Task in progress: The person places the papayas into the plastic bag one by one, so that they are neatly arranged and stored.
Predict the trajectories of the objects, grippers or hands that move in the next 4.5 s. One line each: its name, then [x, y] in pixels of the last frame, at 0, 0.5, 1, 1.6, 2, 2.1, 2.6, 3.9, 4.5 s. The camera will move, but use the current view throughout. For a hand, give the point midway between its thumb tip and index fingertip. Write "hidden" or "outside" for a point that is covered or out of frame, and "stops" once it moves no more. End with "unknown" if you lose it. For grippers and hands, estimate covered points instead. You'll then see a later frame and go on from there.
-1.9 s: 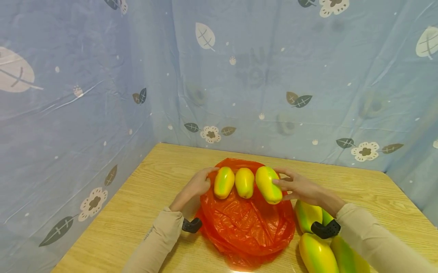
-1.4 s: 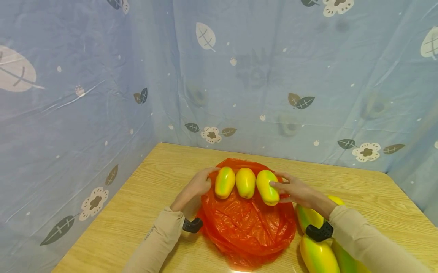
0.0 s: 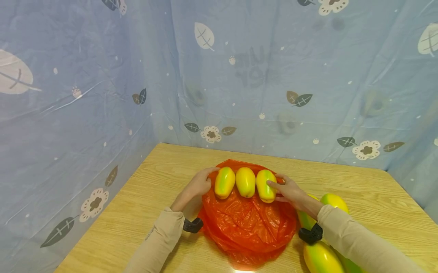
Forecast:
right hand: [273, 180] [277, 177] [289, 166] [319, 163] [335, 167] [339, 169] [356, 188] [362, 238] [364, 250]

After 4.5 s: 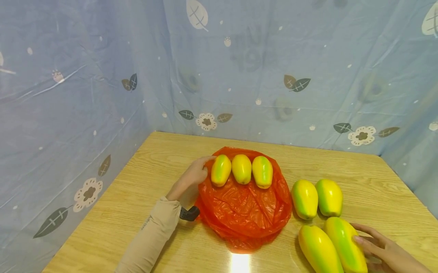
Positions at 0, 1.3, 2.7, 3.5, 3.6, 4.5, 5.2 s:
yellow-green papaya: [346, 245] hidden [305, 194] [271, 186] [269, 185] [243, 187] [230, 193]

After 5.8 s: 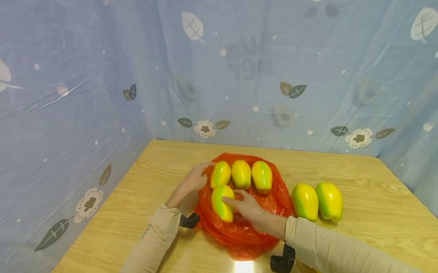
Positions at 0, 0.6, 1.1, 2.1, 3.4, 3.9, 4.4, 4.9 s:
right hand: [229, 196] [227, 199] [228, 199] [251, 178] [287, 158] [304, 161] [322, 164] [336, 168]

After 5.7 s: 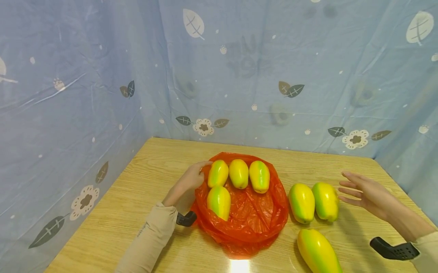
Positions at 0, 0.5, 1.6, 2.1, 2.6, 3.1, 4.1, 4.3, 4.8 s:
yellow-green papaya: [326, 201] [326, 201] [326, 205] [327, 205] [335, 201] [335, 192] [311, 181] [306, 181] [292, 183]
right hand: [349, 175] [346, 182] [336, 195] [336, 195] [344, 192] [344, 182] [319, 172] [314, 172] [301, 172]

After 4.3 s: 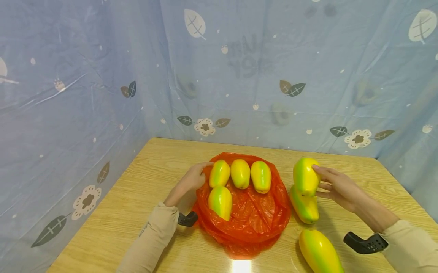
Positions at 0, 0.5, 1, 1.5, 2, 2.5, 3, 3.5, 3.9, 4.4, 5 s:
yellow-green papaya: [307, 177] [292, 179] [279, 183] [267, 190] [262, 195] [251, 201] [244, 204] stops
right hand: [316, 170] [302, 170] [289, 172] [275, 179] [269, 185] [258, 190] [251, 194] [248, 194] [252, 194] [264, 189] [291, 182]

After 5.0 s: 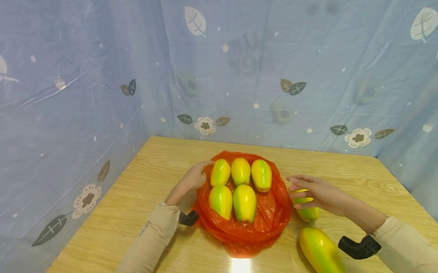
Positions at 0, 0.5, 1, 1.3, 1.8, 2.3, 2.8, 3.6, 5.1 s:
right hand: [292, 181] [318, 186] [330, 197] [330, 206] [326, 216] [320, 224] [320, 230] [320, 234] unknown

